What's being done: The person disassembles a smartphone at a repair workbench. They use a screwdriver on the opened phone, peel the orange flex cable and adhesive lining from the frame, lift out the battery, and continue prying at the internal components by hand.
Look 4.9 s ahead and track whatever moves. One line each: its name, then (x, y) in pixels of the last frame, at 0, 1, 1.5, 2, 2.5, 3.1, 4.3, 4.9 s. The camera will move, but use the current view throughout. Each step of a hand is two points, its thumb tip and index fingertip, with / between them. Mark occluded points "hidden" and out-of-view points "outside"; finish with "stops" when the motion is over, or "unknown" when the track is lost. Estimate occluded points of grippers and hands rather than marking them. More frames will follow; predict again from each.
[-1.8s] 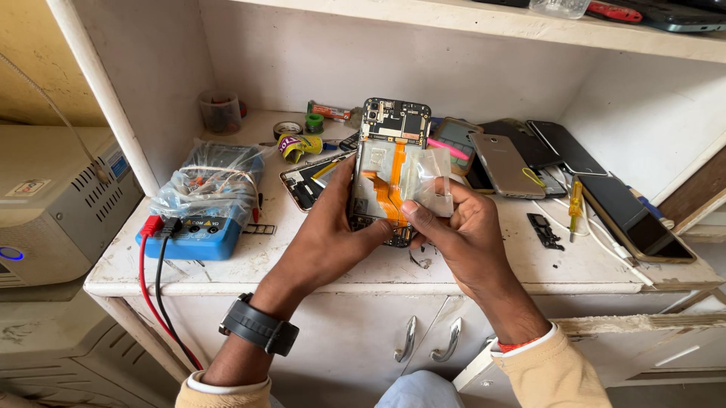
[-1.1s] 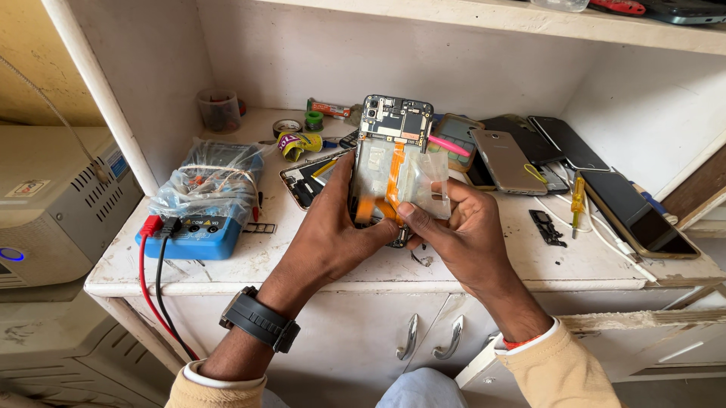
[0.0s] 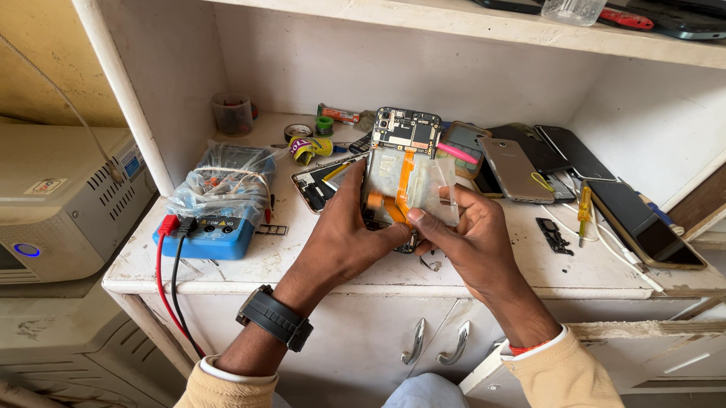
opened smartphone with orange flex cables: (400, 179) (390, 182) (387, 181) (387, 181) (383, 189) (390, 186) stops
left hand: (407, 228)/(373, 158) (388, 190)/(392, 173) (377, 177)/(389, 181) (374, 173)/(387, 186) (371, 174)/(376, 172) (378, 183)/(378, 158) (375, 198)/(367, 154) (378, 180)/(374, 171)
right hand: (417, 217)/(420, 193) (415, 218)/(419, 196) (414, 219)/(414, 202) (411, 223)/(405, 208) (409, 227)/(405, 213) (413, 222)/(409, 210) (411, 218)/(408, 200) (411, 218)/(420, 202)

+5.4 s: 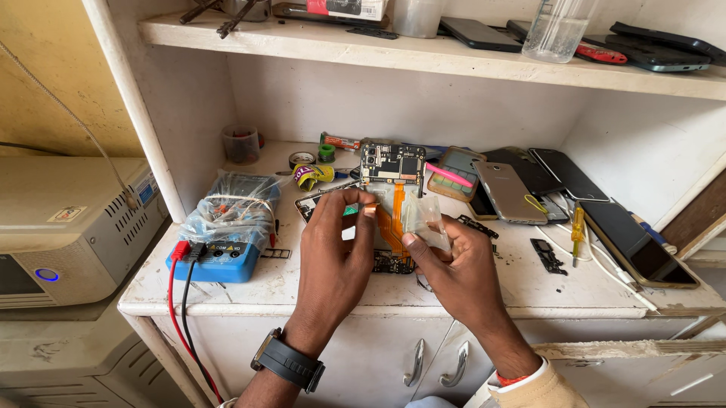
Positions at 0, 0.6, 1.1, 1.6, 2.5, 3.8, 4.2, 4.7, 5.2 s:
opened smartphone with orange flex cables: (390, 207) (391, 206) (390, 207) (388, 208) (387, 208) (385, 211) (377, 214) (386, 216) (388, 215)
left hand: (370, 208)/(369, 199) (388, 221)/(381, 213) (383, 222)/(375, 223) (380, 218)/(351, 186) (369, 207)/(372, 199) (363, 203)/(361, 203) (356, 203)/(349, 202) (367, 206)/(351, 197) (367, 207)/(369, 193)
right hand: (409, 238)/(414, 229) (410, 240)/(414, 229) (409, 240)/(415, 227) (408, 240)/(414, 228) (406, 240)/(410, 229) (405, 242)/(410, 230) (397, 245)/(406, 229) (388, 251)/(395, 224) (388, 251)/(395, 220)

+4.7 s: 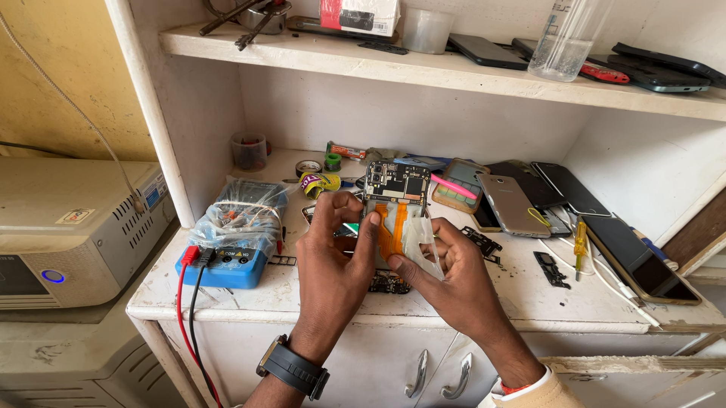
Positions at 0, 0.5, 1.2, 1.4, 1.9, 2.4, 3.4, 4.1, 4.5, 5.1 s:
left hand: (375, 215)/(359, 206) (376, 217)/(378, 203) (377, 220)/(378, 209) (379, 219)/(379, 204) (377, 217)/(378, 198) (387, 232)/(382, 191) (381, 205)/(356, 176) (386, 196)/(389, 185) (388, 197)/(393, 191) (386, 196)/(393, 191)
right hand: (394, 261)/(401, 234) (395, 260)/(402, 230) (394, 262)/(401, 232) (395, 262)/(402, 232) (395, 260)/(402, 232) (399, 257)/(406, 222) stops

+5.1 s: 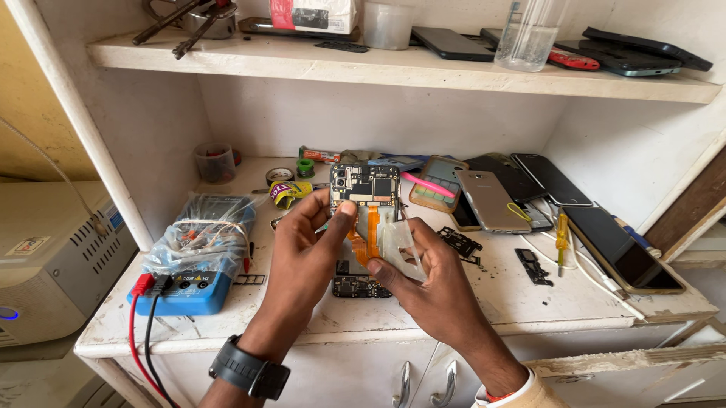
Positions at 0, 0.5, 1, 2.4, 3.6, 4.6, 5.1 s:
left hand: (351, 206)/(360, 199) (347, 203)/(357, 202) (357, 223)/(360, 202) (359, 231)/(351, 206) (357, 215)/(355, 219) (357, 224)/(371, 216) (366, 233)/(363, 217)

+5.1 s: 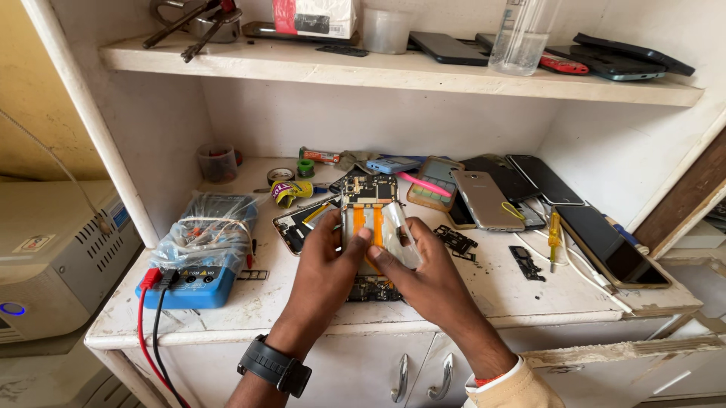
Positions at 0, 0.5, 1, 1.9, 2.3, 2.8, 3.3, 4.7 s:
opened smartphone with orange flex cables: (371, 236) (351, 228) (346, 225) (365, 237) (371, 235) stops
left hand: (366, 230)/(363, 214) (331, 210)/(340, 204) (344, 225)/(338, 203) (373, 226)/(366, 207) (359, 219)/(369, 209) (358, 220)/(369, 211) (348, 214)/(370, 210) (344, 210)/(367, 206)
right hand: (372, 250)/(376, 231) (372, 252)/(383, 224) (337, 296)/(339, 244) (377, 246)/(385, 257) (392, 231)/(392, 254) (362, 263)/(386, 236) (369, 243)/(383, 241) (352, 261)/(379, 216)

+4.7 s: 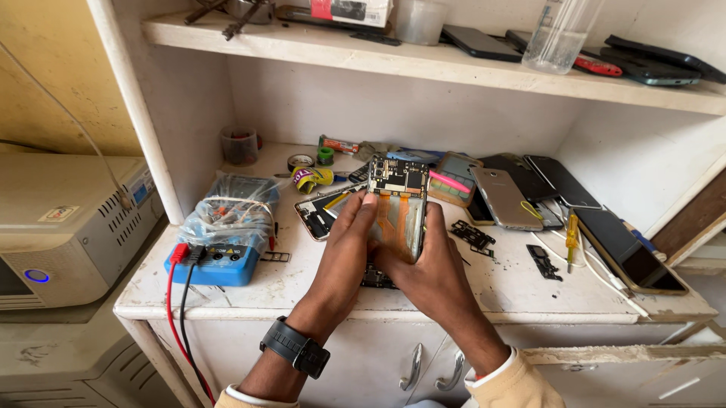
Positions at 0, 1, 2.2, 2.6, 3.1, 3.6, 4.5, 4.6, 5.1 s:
opened smartphone with orange flex cables: (395, 223) (389, 224) (364, 215) (316, 209) (296, 203) (332, 200) (354, 211) (358, 214) (361, 224)
blue and yellow phone battery: (336, 204) (336, 204) (336, 204) (336, 204) (336, 204) (378, 203) (398, 185) stops
left hand: (370, 198)/(391, 196) (389, 220)/(389, 195) (328, 197)/(353, 193) (285, 206)/(305, 194) (269, 205)/(284, 185) (299, 194)/(315, 188) (335, 188)/(348, 188) (339, 190)/(351, 193) (346, 198)/(353, 196)
right hand: (375, 249)/(402, 207) (379, 254)/(388, 209) (381, 240)/(391, 216) (442, 218)/(409, 209) (376, 217)/(381, 199) (390, 230)/(384, 189) (402, 199)/(409, 151) (402, 202)/(408, 155) (395, 204)/(428, 151)

